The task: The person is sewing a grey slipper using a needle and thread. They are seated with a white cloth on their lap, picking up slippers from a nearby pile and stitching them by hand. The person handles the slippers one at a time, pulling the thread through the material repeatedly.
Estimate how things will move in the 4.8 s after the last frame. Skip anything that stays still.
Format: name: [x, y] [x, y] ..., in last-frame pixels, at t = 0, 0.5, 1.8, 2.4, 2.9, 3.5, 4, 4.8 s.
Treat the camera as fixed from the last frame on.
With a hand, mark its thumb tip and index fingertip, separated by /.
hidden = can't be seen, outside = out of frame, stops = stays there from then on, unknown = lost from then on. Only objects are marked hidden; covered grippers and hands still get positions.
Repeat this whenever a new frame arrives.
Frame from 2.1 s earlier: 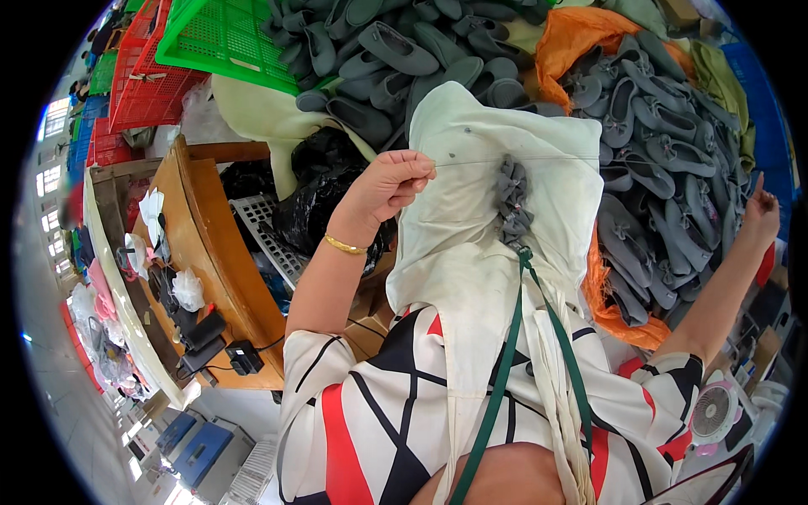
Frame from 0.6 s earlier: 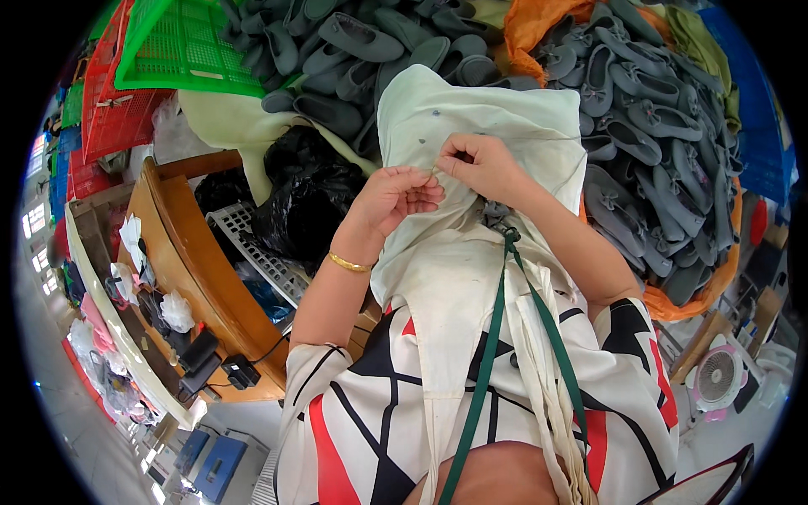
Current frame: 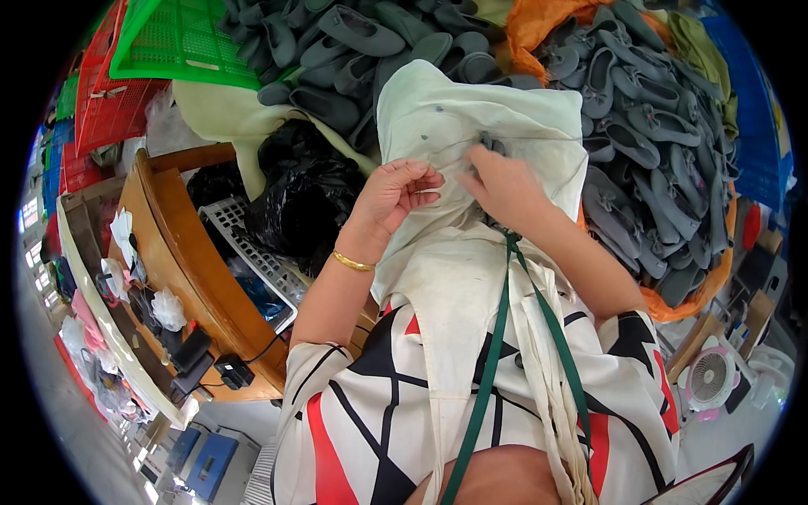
needle and thread: [436, 170] [420, 165] [417, 161] [414, 168] [416, 171] [436, 170] [444, 169] [438, 185]
small black thread snips: [501, 229] [519, 225] [453, 158] [428, 175] [424, 177] [458, 222] stops
left hand: [421, 163]/[429, 169] [408, 156]/[415, 158] [398, 159]/[403, 162] [400, 159]/[407, 161] [407, 159]/[414, 163] [425, 167]/[432, 170] [427, 166]/[431, 165] [439, 164]/[441, 171]
right hand: [465, 181]/[476, 169] [511, 230]/[517, 219] [472, 164]/[451, 150] [430, 182]/[435, 186] [420, 183]/[428, 190] [448, 202]/[445, 167] [467, 176]/[468, 177] [445, 204]/[456, 201]

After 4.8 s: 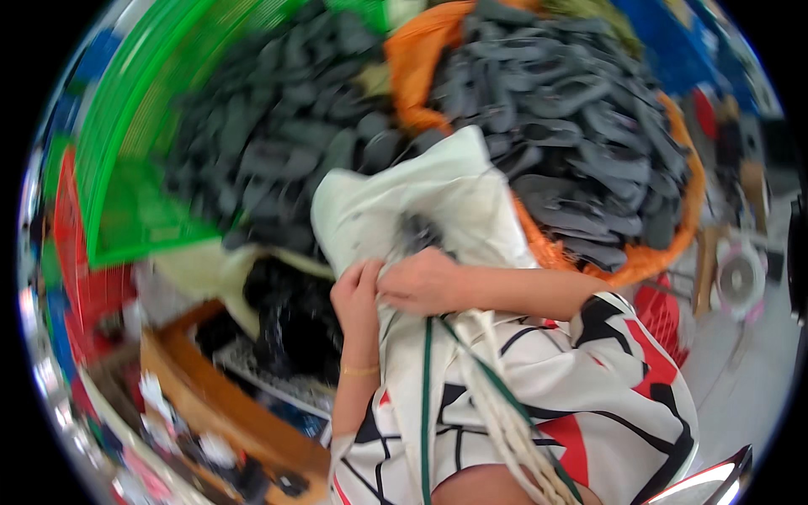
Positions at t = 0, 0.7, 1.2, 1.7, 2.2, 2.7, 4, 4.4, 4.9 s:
needle and thread: [380, 280] [392, 259] [391, 259] [363, 259] [416, 239] [438, 216] [418, 244] [421, 240] [418, 279]
grey fabric bow with pink bead: hidden hidden hidden hidden hidden hidden [411, 262] [401, 271] [409, 290]
left hand: [374, 262]/[380, 266] [392, 271]/[382, 278] [382, 264]/[367, 266] [339, 268]/[322, 268] [250, 304]/[244, 309] [257, 282]/[250, 284] [389, 259]/[402, 247] [411, 276]/[408, 266] [410, 292]/[403, 279]
right hand: [391, 294]/[399, 287] [398, 254]/[402, 251] [399, 258]/[405, 256] [417, 252]/[419, 248] [572, 183]/[573, 180] [614, 129]/[606, 134] [426, 250]/[432, 246] [430, 244]/[427, 246] [438, 279]/[430, 275]

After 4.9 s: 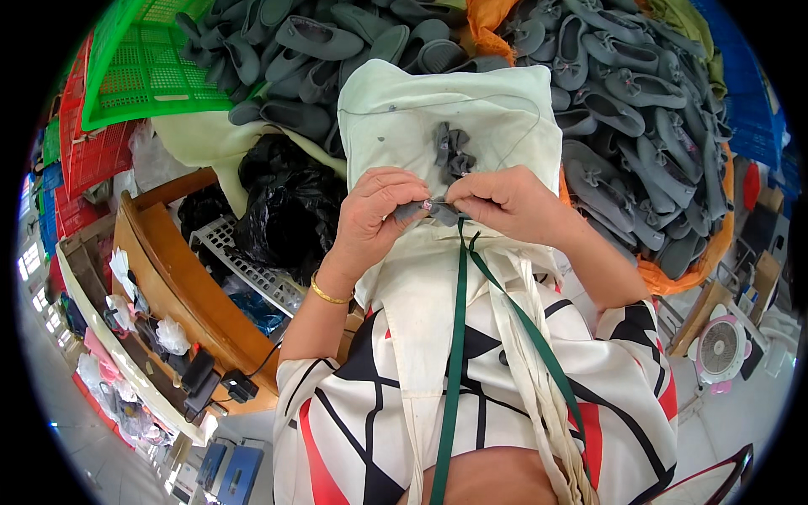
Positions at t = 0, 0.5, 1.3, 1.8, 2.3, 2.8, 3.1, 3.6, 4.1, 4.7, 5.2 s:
needle and thread: [442, 199] [439, 204] [447, 222] [449, 226] [451, 225] [444, 216] [441, 223] [591, 145] [700, 187] [517, 127] [517, 121]
grey fabric bow with pink bead: [427, 208] [427, 211] [440, 232] [444, 237] [444, 238] [433, 222] [428, 226] [407, 186] [409, 166] [501, 131] [503, 116]
left hand: [427, 212]/[425, 195] [427, 216]/[425, 199] [435, 236]/[438, 221] [439, 243]/[443, 228] [448, 252]/[450, 239] [443, 229]/[441, 221] [441, 233]/[442, 219] [401, 194]/[401, 183] [409, 175]/[408, 165] [473, 90]/[472, 89] [477, 69]/[472, 70]
right hand: [464, 207]/[457, 199] [465, 211]/[452, 204] [463, 226]/[452, 226] [460, 231]/[457, 235] [455, 237]/[449, 215] [455, 219]/[458, 207] [456, 236]/[455, 232] [644, 132]/[639, 140] [722, 189]/[724, 184] [516, 135]/[515, 131] [514, 126]/[519, 123]

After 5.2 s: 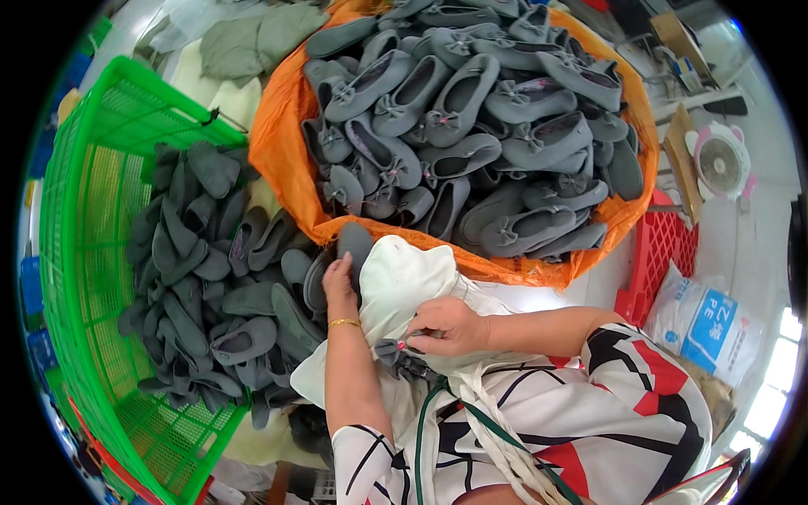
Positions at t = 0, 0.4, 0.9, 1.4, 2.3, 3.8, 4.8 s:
needle and thread: [412, 335] [403, 332] [380, 413] [402, 410] [403, 406] hidden [381, 345]
grey fabric bow with pink bead: [400, 346] [396, 345] [385, 431] [398, 427] stops
grey slipper: [353, 250] [286, 344] [385, 428] [388, 420] stops
left hand: [349, 254]/[348, 258] [287, 354]/[278, 344] [401, 437]/[389, 424] [391, 418]/[389, 414] [393, 414]/[389, 414] [398, 411]/[393, 405] [393, 413]/[399, 403]
right hand: [414, 342]/[414, 336] [413, 340]/[411, 334] [398, 425]/[393, 421] [412, 406]/[411, 405] [414, 405]/[412, 404] [381, 271]/[392, 240] [358, 324]/[361, 328]

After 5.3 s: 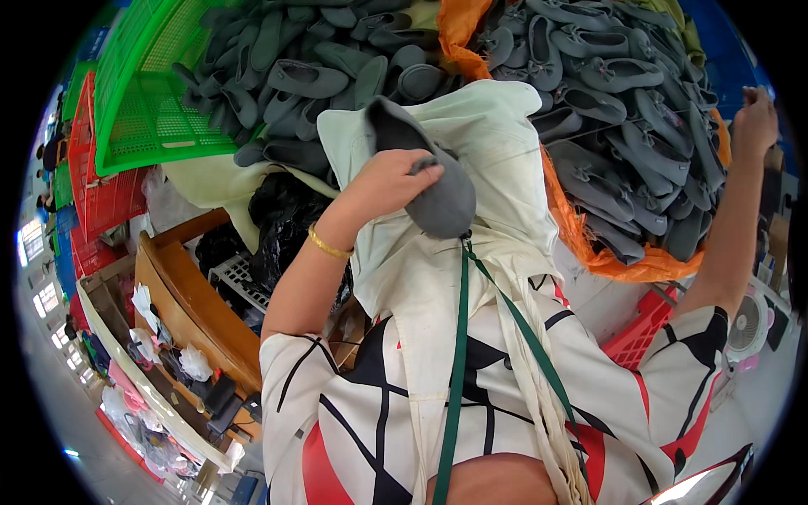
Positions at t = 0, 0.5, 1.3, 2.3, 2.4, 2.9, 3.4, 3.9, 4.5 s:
needle and thread: [742, 104] [704, 123] [491, 187] [457, 208] [459, 211] [463, 209] [461, 207] stops
grey fabric bow with pink bead: [425, 165] [441, 192] [437, 201] [448, 203] [453, 205] [459, 206] stops
grey slipper: [425, 170] [445, 182] [443, 181] [442, 178] [441, 177] stops
left hand: [441, 170]/[431, 169] [451, 206]/[437, 197] [431, 196]/[444, 201] [440, 199]/[445, 199] [446, 203]/[447, 200] [452, 207]/[452, 204] [450, 204]/[449, 199] [453, 207]/[452, 204] [458, 212]/[456, 207]

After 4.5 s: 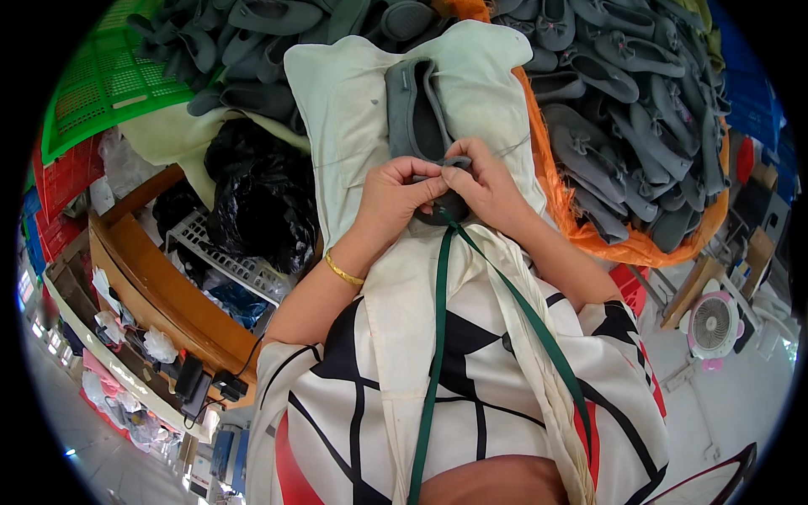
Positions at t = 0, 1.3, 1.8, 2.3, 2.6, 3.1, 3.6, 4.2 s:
needle and thread: [443, 173] [450, 142] [454, 157] [456, 167] [457, 172] [446, 179] [430, 180] [414, 175]
grey fabric bow with pink bead: [451, 172] [442, 185] [449, 194] [454, 193] [452, 191] [453, 193] [447, 204] [451, 210]
left hand: [445, 181]/[442, 174] [441, 188]/[438, 177] [437, 200]/[439, 189] [440, 198]/[443, 188] [435, 204]/[443, 195] [430, 208]/[443, 195] stops
right hand: [447, 173]/[451, 159] [472, 136]/[473, 147] unknown

